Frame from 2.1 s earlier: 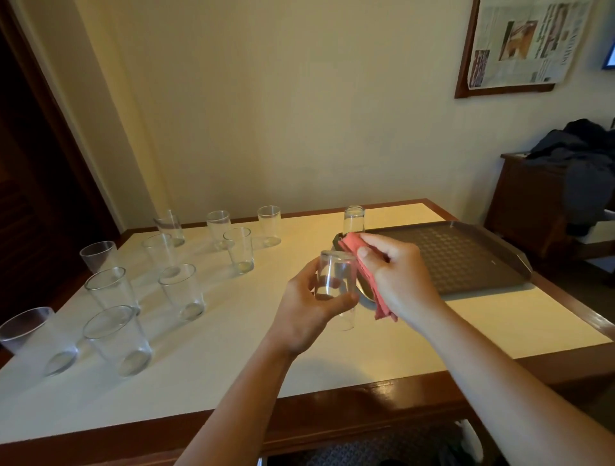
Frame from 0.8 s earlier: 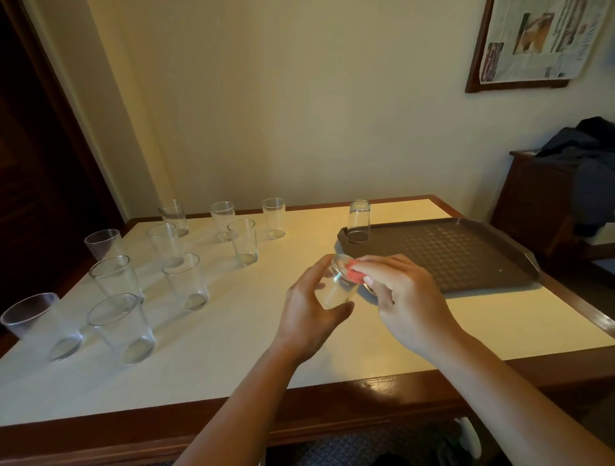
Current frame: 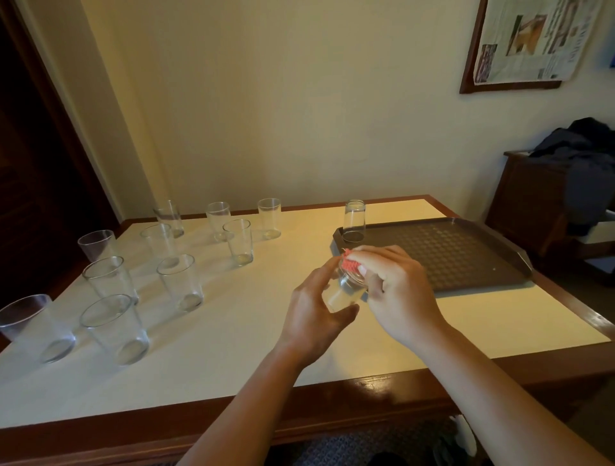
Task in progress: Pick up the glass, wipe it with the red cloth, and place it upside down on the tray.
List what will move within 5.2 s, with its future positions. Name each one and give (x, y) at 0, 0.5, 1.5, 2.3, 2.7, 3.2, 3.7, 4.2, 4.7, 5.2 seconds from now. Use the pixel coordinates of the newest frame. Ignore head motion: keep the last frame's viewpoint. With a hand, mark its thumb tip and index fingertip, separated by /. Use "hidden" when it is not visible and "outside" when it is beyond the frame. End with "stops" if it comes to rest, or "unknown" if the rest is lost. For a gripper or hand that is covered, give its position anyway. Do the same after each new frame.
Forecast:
red cloth: (351, 264) (355, 269) (359, 269) (441, 315) (431, 309) (429, 307) (412, 307) stops
clear drinking glass: (343, 286) (336, 282) (352, 292) (378, 268) (396, 245) (399, 250) (403, 234) (396, 220) stops
left hand: (354, 308)/(345, 257) (348, 304)/(337, 255) (363, 310)/(354, 264) (399, 278)/(383, 244) (414, 245)/(387, 224) (418, 265)/(393, 221) (407, 251)/(409, 213) (389, 233)/(402, 202) (385, 230)/(401, 197) (394, 233)/(399, 200)
right hand: (370, 273)/(351, 255) (374, 275)/(356, 261) (376, 269)/(358, 257) (430, 319)/(433, 305) (414, 334)/(426, 301) (413, 331)/(424, 292) (398, 333)/(407, 295) (398, 333)/(406, 306) (396, 334)/(406, 311) (401, 333)/(406, 295)

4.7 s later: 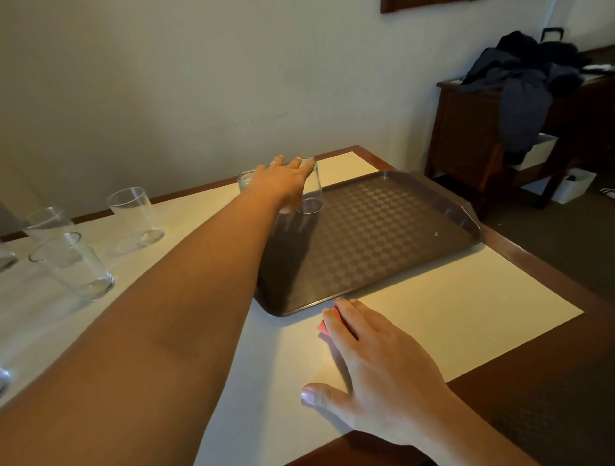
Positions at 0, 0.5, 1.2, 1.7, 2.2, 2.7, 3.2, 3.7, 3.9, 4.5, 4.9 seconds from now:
red cloth: (324, 327) (325, 329) (168, 425) (130, 409) (149, 402) (206, 397) (64, 351) (80, 411) (182, 334) (168, 371) (184, 340)
clear drinking glass: outside outside outside outside outside (75, 325) (107, 354) (112, 358) (164, 353) (149, 332) (136, 349)
left hand: (296, 206)/(310, 157) (302, 212)/(301, 162) (99, 456)/(95, 399) outside (8, 366)/outside (46, 352)/(38, 304) (43, 320)/(144, 306) (72, 338)/(138, 321) (117, 346)/(159, 301) (128, 309)/(171, 280) (110, 318)/(153, 289)
right hand: (301, 389)/(324, 327) (303, 391)/(318, 309) outside/(174, 385) outside/(140, 367) (149, 412)/(140, 367) (227, 411)/(196, 373) (96, 358)/(52, 306) (96, 387)/(19, 375) (183, 330)/(183, 280) (173, 350)/(158, 295) (184, 321)/(180, 264)

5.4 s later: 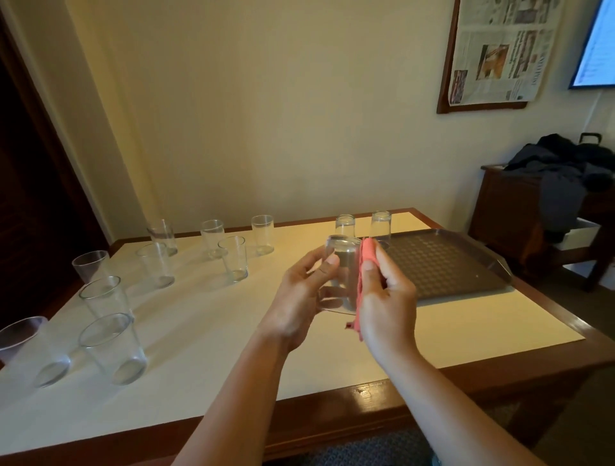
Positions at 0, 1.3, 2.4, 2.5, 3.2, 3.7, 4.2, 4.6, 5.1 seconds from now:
red cloth: (364, 277) (381, 282) (386, 286) (389, 285) (384, 284) (368, 295) (374, 273) (376, 269) (372, 278)
clear drinking glass: (340, 274) (360, 267) (366, 277) (368, 276) (363, 279) (347, 268) (353, 272) (355, 272) (352, 267)
left hand: (343, 255)/(349, 248) (353, 245)/(373, 246) (360, 251)/(377, 248) (365, 260)/(374, 246) (361, 261)/(370, 255) (357, 254)/(360, 245) (346, 254)/(361, 244) (345, 254)/(363, 247) (355, 250)/(363, 246)
right hand: (369, 260)/(371, 235) (386, 269)/(388, 244) (391, 270)/(394, 248) (392, 267)/(396, 246) (387, 266)/(387, 246) (372, 278)/(375, 255) (377, 261)/(377, 240) (380, 258)/(380, 236) (376, 268)/(377, 245)

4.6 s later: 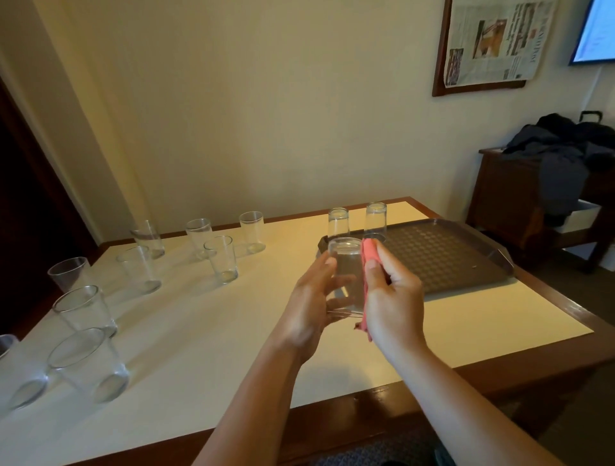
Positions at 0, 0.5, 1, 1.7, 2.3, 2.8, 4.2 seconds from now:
red cloth: (368, 272) (364, 282) (354, 287) (356, 289) (372, 287) (364, 289) (350, 298)
clear drinking glass: (345, 276) (342, 271) (332, 268) (333, 265) (348, 268) (341, 264) (328, 260)
left hand: (334, 256)/(354, 247) (345, 252)/(353, 246) (328, 249)/(348, 244) (332, 242)/(351, 240) (350, 249)/(354, 235) (347, 246)/(359, 236) (336, 248)/(344, 246)
right hand: (373, 259)/(372, 235) (367, 272)/(368, 245) (358, 273)/(359, 246) (361, 273)/(359, 246) (378, 262)/(377, 239) (370, 266)/(369, 241) (355, 279)/(358, 251)

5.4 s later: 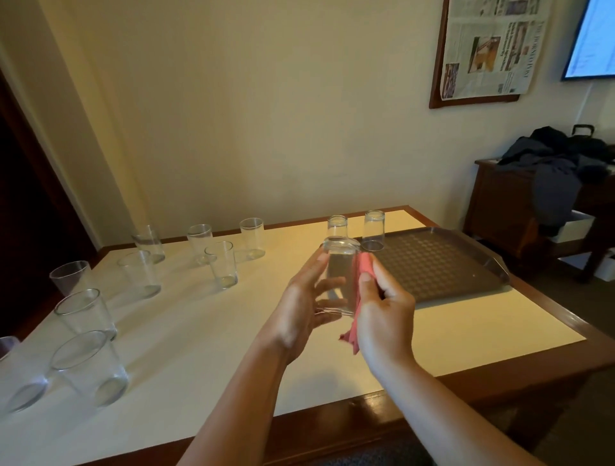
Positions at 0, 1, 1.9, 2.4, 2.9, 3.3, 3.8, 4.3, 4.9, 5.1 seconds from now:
red cloth: (361, 290) (344, 289) (343, 300) (340, 294) (362, 283) (347, 279) (361, 287) (352, 279) (419, 292) (459, 308)
clear drinking glass: (338, 277) (332, 307) (328, 308) (343, 310) (349, 302) (351, 311) (346, 303) (355, 305) (373, 294) (393, 277)
left hand: (337, 255)/(349, 245) (346, 327)/(330, 277) (346, 330)/(331, 282) (363, 330)/(345, 283) (367, 324)/(350, 275) (372, 319)/(356, 276) (365, 320)/(350, 273) (373, 312)/(359, 266) (391, 304)/(381, 270) (408, 281)/(395, 256)
right hand: (366, 272)/(369, 250) (353, 289)/(335, 282) (355, 305)/(333, 291) (356, 301)/(335, 287) (376, 293)/(359, 271) (363, 290)/(344, 271) (372, 288)/(354, 273) (368, 286)/(349, 270) (428, 287)/(414, 273) (462, 311)/(457, 292)

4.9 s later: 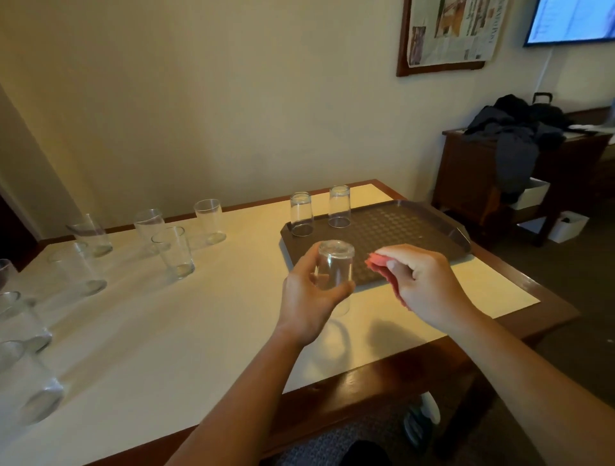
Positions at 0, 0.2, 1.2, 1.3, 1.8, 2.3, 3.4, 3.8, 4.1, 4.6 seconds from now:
red cloth: (382, 269) (424, 281) (421, 276) (421, 276) (421, 275) (421, 275) (302, 328) (229, 340) (228, 344) (244, 342)
clear drinking glass: (334, 274) (357, 254) (381, 229) (383, 222) (382, 203) (377, 199) (365, 207) stops
clear drinking glass: (21, 384) (21, 384) (21, 384) (21, 384) (21, 384) (21, 384) (21, 384) (21, 384) (21, 384) (63, 354)
left hand: (353, 284)/(342, 248) (372, 257)/(358, 232) (393, 242)/(388, 211) (394, 237)/(391, 204) (380, 217)/(388, 184) (374, 213)/(383, 179) (226, 338)/(210, 315) (118, 414)/(94, 397) (57, 410)/outside (98, 345)/(57, 359)
right hand: (391, 263)/(377, 249) (427, 284)/(423, 265) (410, 299)/(416, 265) (410, 299)/(415, 266) (413, 297)/(415, 266) (410, 297)/(414, 270) (288, 358)/(296, 314) (211, 374)/(226, 325) (209, 378)/(225, 330) (225, 375)/(239, 321)

